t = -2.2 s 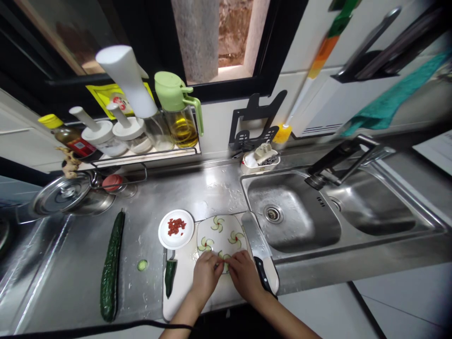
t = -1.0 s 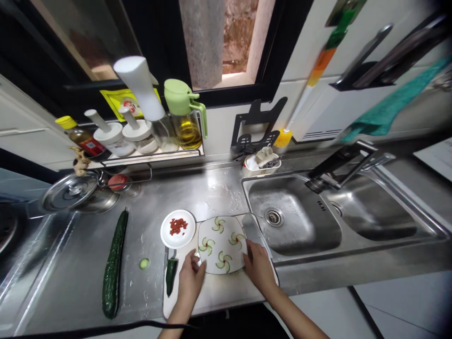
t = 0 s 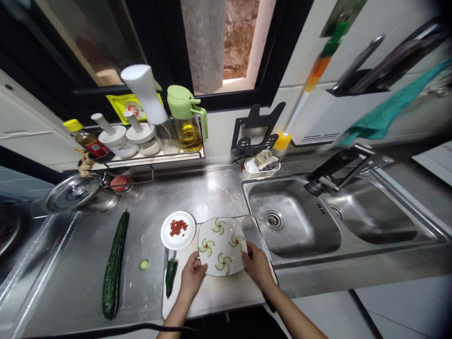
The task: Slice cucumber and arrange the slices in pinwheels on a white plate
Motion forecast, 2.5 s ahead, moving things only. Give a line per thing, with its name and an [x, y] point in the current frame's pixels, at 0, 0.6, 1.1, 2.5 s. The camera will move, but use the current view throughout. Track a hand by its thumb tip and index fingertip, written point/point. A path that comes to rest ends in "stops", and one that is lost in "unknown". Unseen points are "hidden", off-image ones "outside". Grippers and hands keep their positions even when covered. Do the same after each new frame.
left hand: [208, 262]/[203, 253] [204, 258]/[200, 248] [201, 260]/[198, 247] [205, 270]/[201, 262]
right hand: [246, 252]/[242, 245] [240, 248]/[236, 240] [239, 249]/[236, 238] [247, 251]/[247, 241]

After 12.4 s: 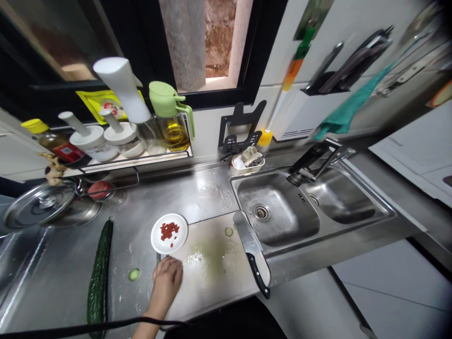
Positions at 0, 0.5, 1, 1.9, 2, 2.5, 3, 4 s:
plain white square plate: hidden [292, 246] [214, 200] [210, 202] stops
round cucumber slice: hidden [278, 252] [205, 194] [202, 195] [202, 195] [202, 195] hidden hidden
small cucumber scrap: hidden [319, 269] [205, 219] [201, 219] [201, 219] [201, 219] hidden hidden
left hand: [179, 267]/[182, 263] [178, 267]/[181, 263] [177, 265]/[181, 261] [177, 264]/[181, 260] [176, 264]/[180, 260] [176, 263]/[181, 260] [176, 264]/[180, 260] [198, 222]/[202, 220]

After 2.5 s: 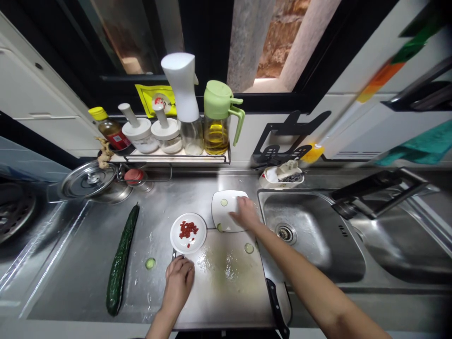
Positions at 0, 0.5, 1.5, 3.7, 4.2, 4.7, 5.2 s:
short cucumber piece: hidden hidden hidden [179, 275] [228, 272] [229, 275] [233, 271]
black-handled kitchen knife: [270, 280] [270, 280] [270, 280] [270, 280] [269, 269] [257, 287] [246, 272]
left hand: [190, 268]/[195, 266] [190, 268]/[194, 265] [217, 230]/[222, 229] [184, 275]/[177, 267] [226, 279]/[230, 266] [229, 278]/[232, 266] [230, 278]/[234, 270]
right hand: [231, 213]/[238, 198] [223, 237]/[215, 228] [224, 240]/[223, 237] unknown

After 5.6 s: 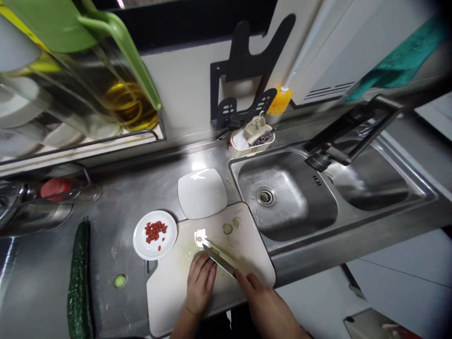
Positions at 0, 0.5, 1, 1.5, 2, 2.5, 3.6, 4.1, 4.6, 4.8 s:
black-handled kitchen knife: [223, 263] [227, 271] [226, 269] [223, 264] [219, 261] [215, 255] [229, 270] [228, 269] [222, 263] [220, 260]
right hand: [261, 296]/[234, 273] [266, 307]/[237, 280] [265, 302]/[238, 280] [260, 296]/[235, 276] [254, 288]/[230, 271] [244, 278]/[226, 266] [270, 303]/[242, 283] [265, 298]/[240, 281] [259, 292]/[235, 278] [255, 288]/[232, 275]

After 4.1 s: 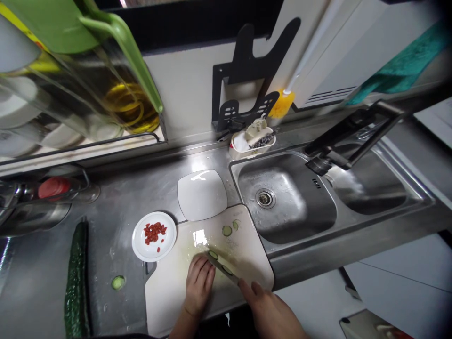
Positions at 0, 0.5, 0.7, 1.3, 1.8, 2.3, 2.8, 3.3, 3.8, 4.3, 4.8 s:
black-handled kitchen knife: [227, 272] [222, 266] [219, 263] [214, 258] [225, 270] [230, 275] [226, 271] [220, 264] [215, 259] [219, 259] [229, 277]
right hand: [263, 302]/[239, 284] [258, 295]/[234, 281] [254, 291]/[231, 278] [242, 281]/[225, 267] [262, 303]/[237, 280] [268, 306]/[243, 290] [264, 299]/[240, 290] [252, 290]/[232, 281] [243, 282]/[227, 271] [248, 285]/[231, 273] [269, 312]/[243, 292]

